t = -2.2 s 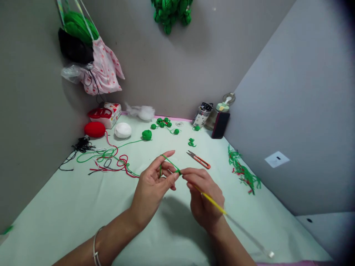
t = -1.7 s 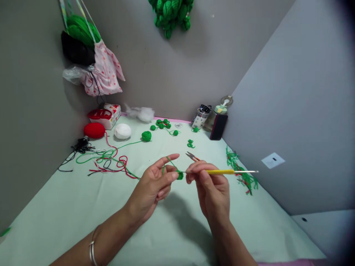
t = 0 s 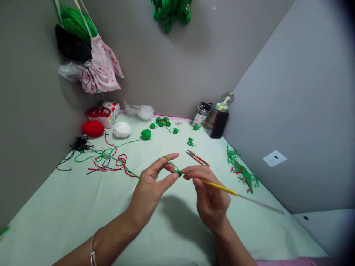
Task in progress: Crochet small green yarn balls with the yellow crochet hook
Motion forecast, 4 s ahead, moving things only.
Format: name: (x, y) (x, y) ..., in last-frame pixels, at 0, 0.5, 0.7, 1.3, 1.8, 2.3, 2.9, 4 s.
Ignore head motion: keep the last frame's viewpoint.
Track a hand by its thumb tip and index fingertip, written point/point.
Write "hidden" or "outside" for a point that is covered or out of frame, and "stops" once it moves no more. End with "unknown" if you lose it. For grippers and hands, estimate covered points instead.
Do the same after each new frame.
yellow crochet hook: (220, 187) (217, 172) (205, 195) (214, 165) (207, 202) (193, 200) (213, 163) (218, 171)
right hand: (192, 179)/(182, 178) (196, 168)/(189, 170) (186, 175)/(178, 171) (199, 164)/(190, 168) (190, 177)/(181, 173) (185, 175)/(177, 171) (199, 161)/(191, 165) (196, 168)/(190, 167)

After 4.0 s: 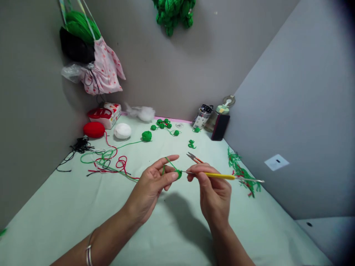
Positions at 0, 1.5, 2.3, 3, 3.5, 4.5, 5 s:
yellow crochet hook: (220, 176) (212, 199) (216, 175) (215, 171) (192, 208) (212, 177) (218, 178)
left hand: (183, 171)/(179, 156) (181, 173)/(178, 158) (183, 173)/(182, 158) (184, 175)/(184, 163) (183, 174)/(180, 160) stops
right hand: (198, 172)/(191, 171) (190, 184)/(181, 182) (195, 172)/(188, 172) (197, 169)/(190, 171) (185, 184)/(174, 180) (193, 171)/(186, 171) (200, 175)/(191, 174)

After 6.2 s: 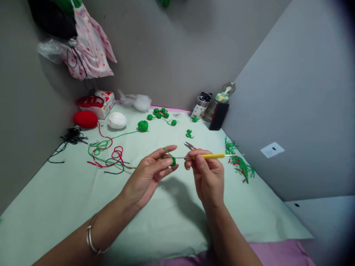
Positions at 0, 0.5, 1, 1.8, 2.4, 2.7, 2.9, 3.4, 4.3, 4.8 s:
yellow crochet hook: (212, 156) (187, 155) (186, 154) (187, 153) (186, 148) (183, 146) (182, 145) (178, 143) (204, 133) (203, 117)
small green crochet piece: (172, 161) (170, 161) (168, 163) (170, 159) (169, 154) (166, 154) (165, 152) (164, 149) (171, 140) (174, 128)
left hand: (176, 160)/(177, 148) (173, 160)/(172, 151) (173, 157)/(173, 154) (173, 158)/(170, 150) (171, 149)/(169, 145) (167, 150)/(167, 149) (164, 149)/(166, 148) (164, 148)/(166, 145) (173, 139)/(173, 133) (175, 124)/(177, 120)
right hand: (193, 156)/(187, 156) (176, 154)/(172, 154) (176, 153)/(171, 155) (177, 151)/(170, 152) (178, 145)/(171, 150) (175, 145)/(170, 151) (175, 146)/(170, 151) (173, 144)/(169, 147) (184, 135)/(177, 134) (193, 116)/(185, 123)

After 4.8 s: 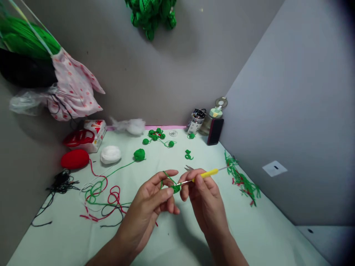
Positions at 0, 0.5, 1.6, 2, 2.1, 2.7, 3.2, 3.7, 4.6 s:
yellow crochet hook: (207, 174) (213, 193) (201, 183) (205, 177) (201, 173) (205, 175) (185, 220) (195, 201) (198, 170)
right hand: (196, 172)/(187, 180) (191, 189)/(179, 190) (187, 180)/(180, 180) (190, 176)/(184, 179) (191, 173)/(185, 178) (193, 175)/(185, 180) (177, 194)/(168, 188) (178, 188)/(171, 182) (190, 170)/(184, 177)

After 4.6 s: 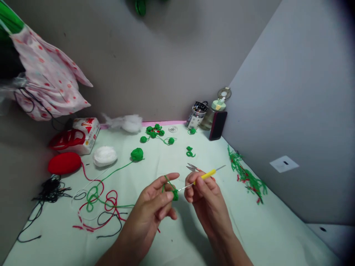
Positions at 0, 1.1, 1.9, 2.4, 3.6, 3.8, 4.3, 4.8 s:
yellow crochet hook: (206, 176) (191, 236) (215, 190) (210, 181) (205, 214) (212, 204) (207, 184) (214, 197)
right hand: (197, 176)/(189, 184) (181, 204)/(176, 198) (193, 189)/(185, 190) (195, 181)/(187, 187) (181, 200)/(172, 196) (188, 195)/(178, 192) (190, 184)/(183, 186) (193, 193)/(182, 195)

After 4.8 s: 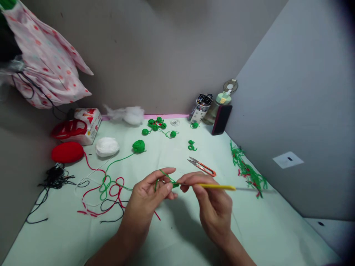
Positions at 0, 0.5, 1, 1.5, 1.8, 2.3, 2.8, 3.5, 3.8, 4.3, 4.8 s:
yellow crochet hook: (216, 187) (193, 233) (213, 180) (219, 183) (209, 179) (209, 172) (217, 176) (216, 179) (217, 182) (207, 209) (209, 173)
small green crochet piece: (175, 185) (176, 186) (176, 187) (168, 181) (175, 183) (174, 184) (174, 183) (174, 184) (174, 185) (178, 191) (176, 186)
left hand: (175, 180)/(175, 169) (178, 183)/(176, 167) (178, 183)/(178, 169) (175, 178)/(173, 167) (178, 181)/(176, 166) (176, 180)/(175, 167) (175, 179)/(175, 173) (176, 179)/(176, 178) (177, 180)/(176, 179) (181, 185)/(177, 168) (177, 183)/(175, 166)
right hand: (195, 184)/(184, 185) (177, 195)/(167, 191) (193, 178)/(185, 180) (191, 180)/(184, 179) (188, 177)/(182, 176) (194, 172)/(186, 175) (199, 173)/(192, 173) (196, 176)/(188, 177) (195, 178)/(187, 179) (183, 190)/(177, 186) (197, 174)/(188, 179)

